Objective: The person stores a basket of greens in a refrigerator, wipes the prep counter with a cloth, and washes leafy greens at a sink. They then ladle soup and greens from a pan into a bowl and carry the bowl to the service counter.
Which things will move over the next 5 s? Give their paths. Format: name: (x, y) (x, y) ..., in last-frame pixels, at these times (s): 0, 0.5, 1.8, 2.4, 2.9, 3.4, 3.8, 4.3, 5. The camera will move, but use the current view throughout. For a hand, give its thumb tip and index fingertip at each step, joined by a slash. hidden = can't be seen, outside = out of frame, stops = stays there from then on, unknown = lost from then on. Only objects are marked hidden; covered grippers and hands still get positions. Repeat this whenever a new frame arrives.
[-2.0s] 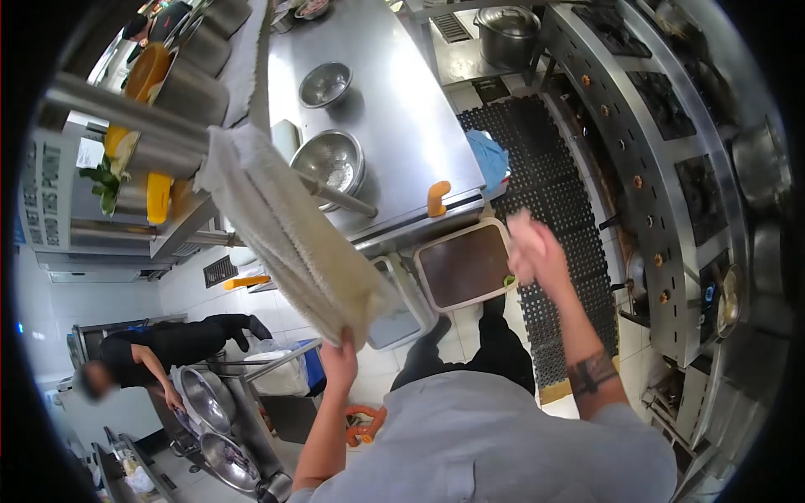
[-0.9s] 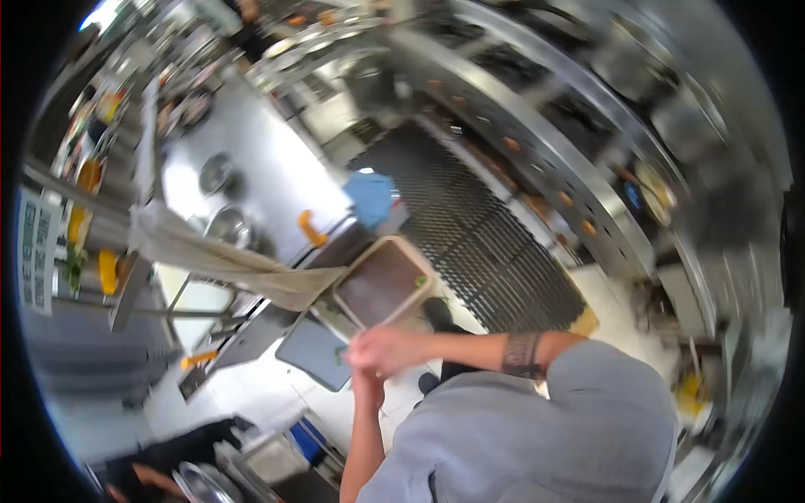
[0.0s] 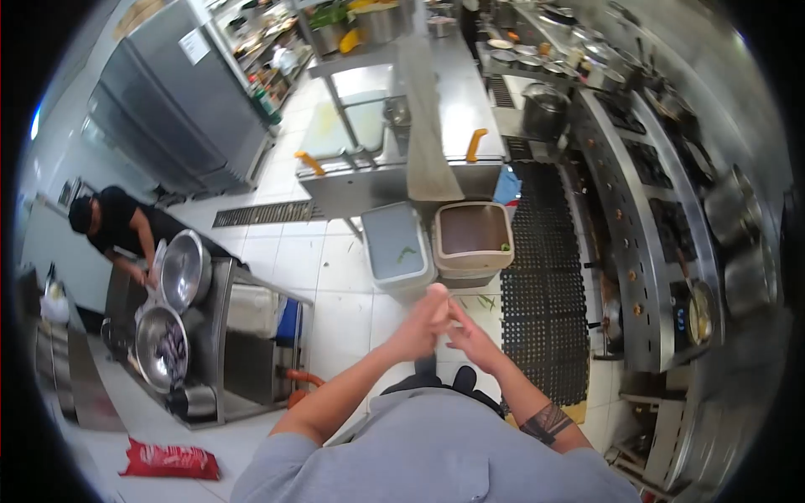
pink cloth: (436, 302) (416, 324) (274, 136) (357, 86) stops
bok choy: hidden hidden hidden hidden (300, 8) (297, 2) (288, 30) (289, 98) (320, 279)
white fish balls: hidden hidden hidden hidden hidden (343, 12) (316, 47) (290, 89) hidden
left hand: (438, 336)/(443, 293) (372, 340)/(369, 304) (260, 110)/(260, 106) (315, 34)/(321, 30) (332, 7)/(342, 4) (341, 6)/(349, 5) outside (293, 83)/(299, 86) (297, 264)/(307, 268)
right hand: (448, 326)/(446, 309) (386, 313)/(376, 315) (281, 148)/(287, 150) (269, 98)/(279, 94) (293, 14)/(297, 11) (285, 1)/outside (278, 20)/(283, 18) (289, 100)/(295, 91) (301, 272)/(334, 279)

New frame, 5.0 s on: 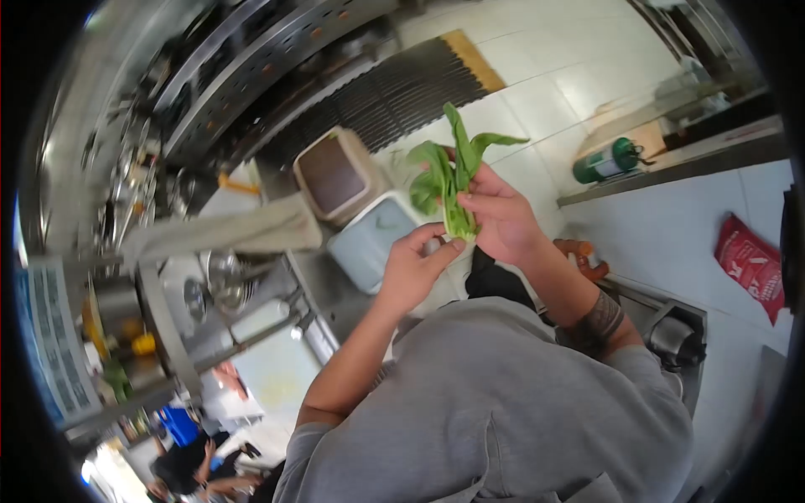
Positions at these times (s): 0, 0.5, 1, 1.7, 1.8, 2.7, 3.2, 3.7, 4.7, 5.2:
bok choy: (455, 182) (507, 43) outside outside outside outside outside outside outside outside
left hand: (457, 247)/(454, 235) (512, 64)/(516, 65) outside outside outside outside outside outside outside outside
right hand: (463, 197)/(441, 153) (537, 55)/(526, 54) (602, 120)/(604, 126) outside outside outside outside outside outside outside

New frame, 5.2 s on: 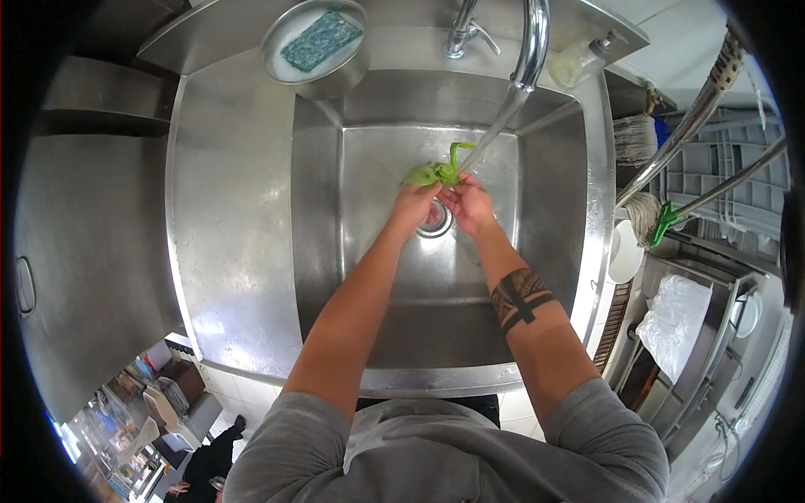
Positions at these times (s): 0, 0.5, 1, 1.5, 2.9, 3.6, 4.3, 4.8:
bok choy: (441, 171) (453, 164) (474, 159) (461, 159) (455, 166) (457, 158) (432, 145) (444, 141)
left hand: (439, 182)/(443, 186) (451, 177)/(448, 180) (451, 173)/(451, 171) (446, 182)/(444, 174) (445, 188)/(445, 181) (446, 181)/(444, 174) (438, 136)/(459, 137) (437, 115)/(463, 129)
right hand: (455, 186)/(452, 171) (456, 178)/(450, 170) (470, 169)/(458, 166) (457, 168)/(449, 167) (458, 185)/(448, 177) (459, 178)/(449, 172) (459, 146)/(460, 142) (479, 26)/(477, 32)

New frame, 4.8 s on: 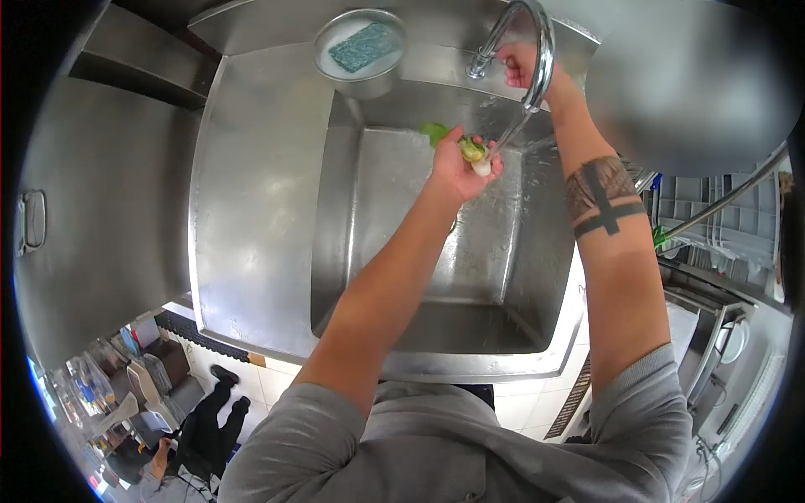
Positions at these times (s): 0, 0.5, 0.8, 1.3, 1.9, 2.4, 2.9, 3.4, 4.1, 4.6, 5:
bok choy: (463, 147) (433, 186) (393, 293) (462, 318) (106, 358) (94, 315) (87, 349) hidden hidden hidden hidden
left hand: (457, 126)/(478, 140) (455, 219)/(454, 218) (441, 317)/(433, 273) (211, 419)/(189, 396) (232, 437)/(239, 439) (236, 437)/(242, 437) (161, 432)/(164, 430) (198, 420)/(207, 423) (242, 470)/(246, 467) (218, 477)/(220, 476) (212, 484)/(214, 481)
right hand: (501, 54)/(498, 58) (479, 236)/(470, 237) (421, 284)/(404, 287) (445, 281)/(457, 276) (117, 345)/(116, 337) (88, 299)/(86, 293) (118, 380)/(119, 379) (126, 402)/(126, 396) (153, 398)/(155, 392) (171, 412)/(171, 408) (184, 446)/(184, 443)

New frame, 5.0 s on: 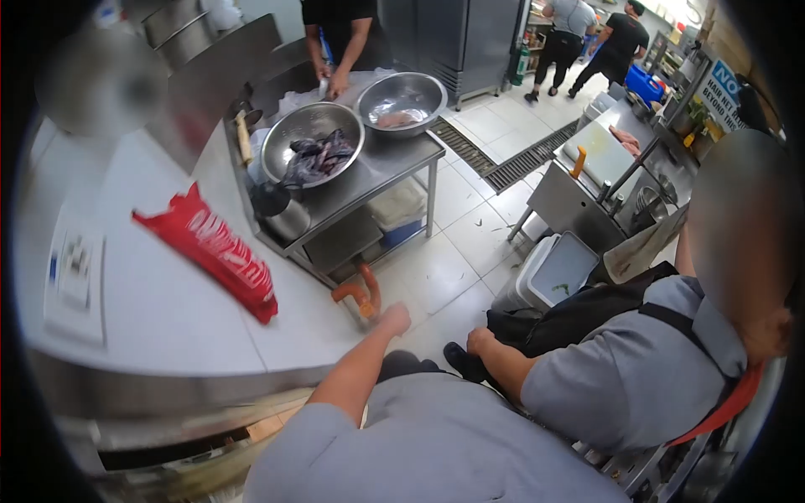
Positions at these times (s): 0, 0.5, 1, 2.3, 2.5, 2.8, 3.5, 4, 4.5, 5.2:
white bowl: hidden hidden hidden (600, 150) (600, 150) (599, 138) (593, 111) (589, 92) (647, 117) (653, 116)
small white plate: hidden hidden hidden (586, 171) hidden hidden hidden hidden (576, 118) (657, 148)
left hand: (404, 316)/(405, 316) (452, 247)/(455, 245) (487, 188)/(490, 190) (496, 100)/(496, 103) (532, 110)/(531, 113) (593, 133)/(590, 138) (592, 134)/(593, 138) (585, 87)/(586, 91) (637, 117)/(636, 120) (634, 91)/(634, 95)
right hand: (501, 352)/(503, 353) (509, 294)/(510, 295) (521, 304)/(524, 302) (586, 172)/(581, 169) (573, 187)/(573, 187) unknown

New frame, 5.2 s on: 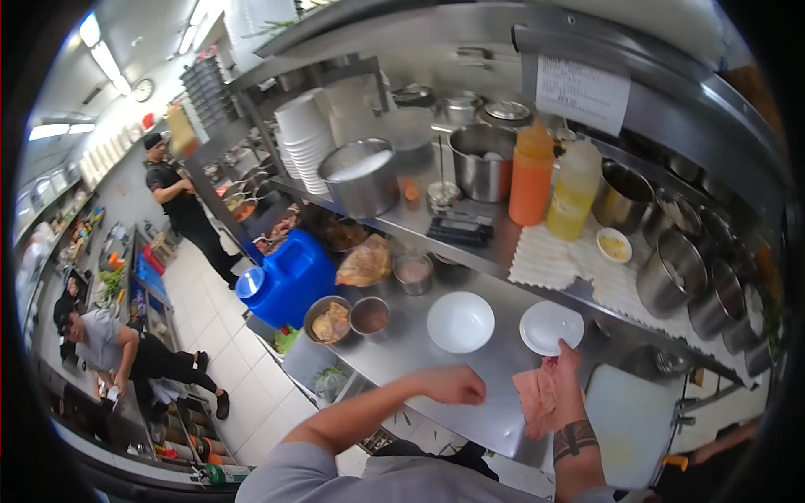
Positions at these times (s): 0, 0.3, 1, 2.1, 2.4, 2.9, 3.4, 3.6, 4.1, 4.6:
white bowl: (460, 322) (460, 322) (460, 322) (460, 322) (460, 322) (460, 322) (460, 322) (460, 322) (473, 323) (544, 333)
white paper napkin: (360, 165) (360, 165) (357, 165) (357, 154) (340, 142) (339, 165) (432, 314) (489, 342) hidden hidden
left hand: (476, 402)/(481, 400) (357, 177)/(357, 161) (357, 152)/(356, 155) (365, 134)/(359, 116) (336, 116)/(330, 102) (349, 230)/(350, 223) (387, 333)/(398, 326) (419, 356)/(420, 338) (451, 340)/(450, 334) (530, 324)/(523, 327)
right hand: (562, 339)/(561, 340) (552, 349)/(553, 350) (532, 401)/(532, 403) (537, 402)/(538, 403) (519, 386)/(522, 384) (394, 220)/(381, 218) (453, 328)/(451, 334) (511, 337)/(510, 342) (557, 325)/(572, 317) (570, 380)/(569, 387)

